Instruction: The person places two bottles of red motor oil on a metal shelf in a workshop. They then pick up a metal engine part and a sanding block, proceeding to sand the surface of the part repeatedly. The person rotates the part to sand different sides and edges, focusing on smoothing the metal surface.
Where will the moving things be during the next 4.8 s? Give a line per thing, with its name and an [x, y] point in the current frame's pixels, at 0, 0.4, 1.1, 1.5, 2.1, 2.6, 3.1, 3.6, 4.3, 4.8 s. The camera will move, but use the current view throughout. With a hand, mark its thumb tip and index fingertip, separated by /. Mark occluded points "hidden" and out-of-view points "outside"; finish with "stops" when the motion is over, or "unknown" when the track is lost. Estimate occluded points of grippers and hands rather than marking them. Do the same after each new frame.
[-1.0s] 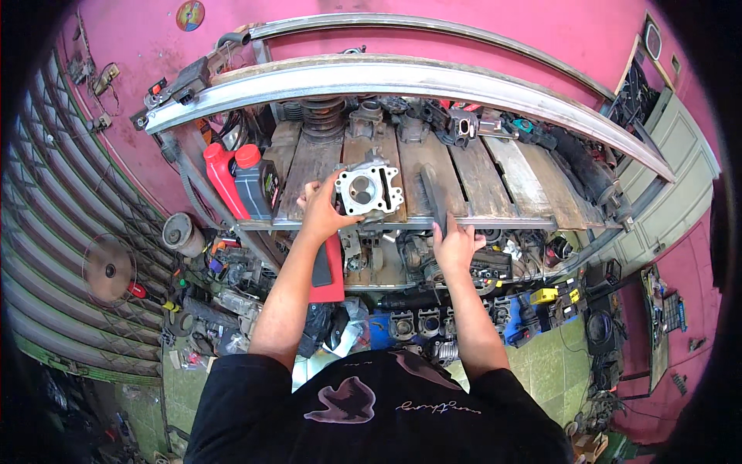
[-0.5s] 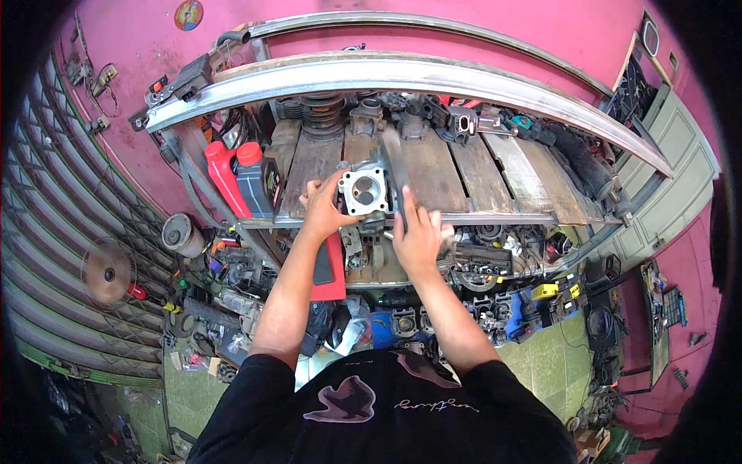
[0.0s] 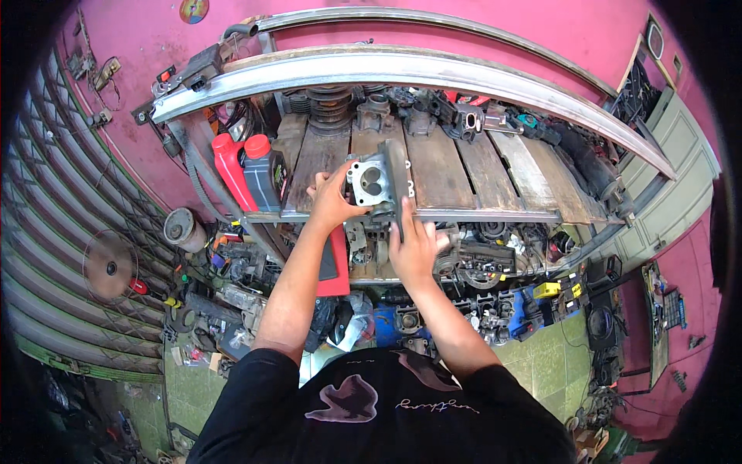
metal engine cylinder head: [378, 183] [379, 182] [378, 182] [379, 182] [375, 184] [376, 177] [369, 170] [373, 172] [370, 168] [374, 185]
dark long-handled wire brush: [398, 183] [394, 181] [384, 173] [393, 196] [401, 178] [437, 200] [442, 175] [466, 177] stops
left hand: [367, 212]/[354, 162] [367, 211]/[353, 161] [368, 212]/[353, 163] [368, 210]/[353, 162] [367, 214]/[352, 163] [365, 206]/[349, 157] [360, 186]/[348, 153] [378, 192]/[337, 162] [364, 188]/[344, 161] [365, 186]/[344, 169]
right hand: [394, 228]/[406, 199] [394, 220]/[403, 192] [386, 219]/[392, 187] [397, 238]/[403, 210] [401, 227]/[410, 198] [434, 231]/[446, 205] [446, 183]/[449, 171] [398, 159]/[374, 141] [383, 188]/[399, 175] [387, 184]/[405, 179]

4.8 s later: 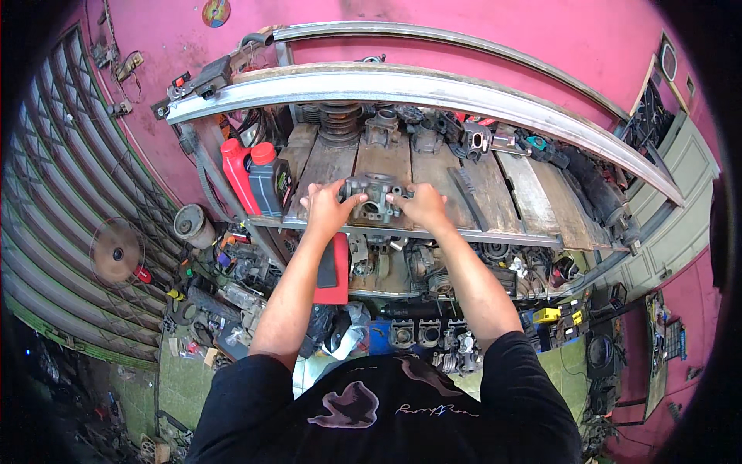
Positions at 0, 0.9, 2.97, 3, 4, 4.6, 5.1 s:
metal engine cylinder head: [374, 198] [385, 181] [368, 190] [362, 191] [330, 187] [336, 158] [334, 148]
left hand: [365, 199]/[346, 181] [365, 203]/[350, 172] [352, 213]/[347, 193] [345, 212]/[341, 193] [317, 199]/[310, 184] [319, 170]/[319, 161] [321, 157]/[318, 153]
right hand: [386, 198]/[406, 195] [402, 198]/[423, 168] [393, 203]/[393, 192] [387, 204]/[387, 192] [346, 198]/[350, 189] [348, 173]/[355, 165] [345, 162]/[352, 155]

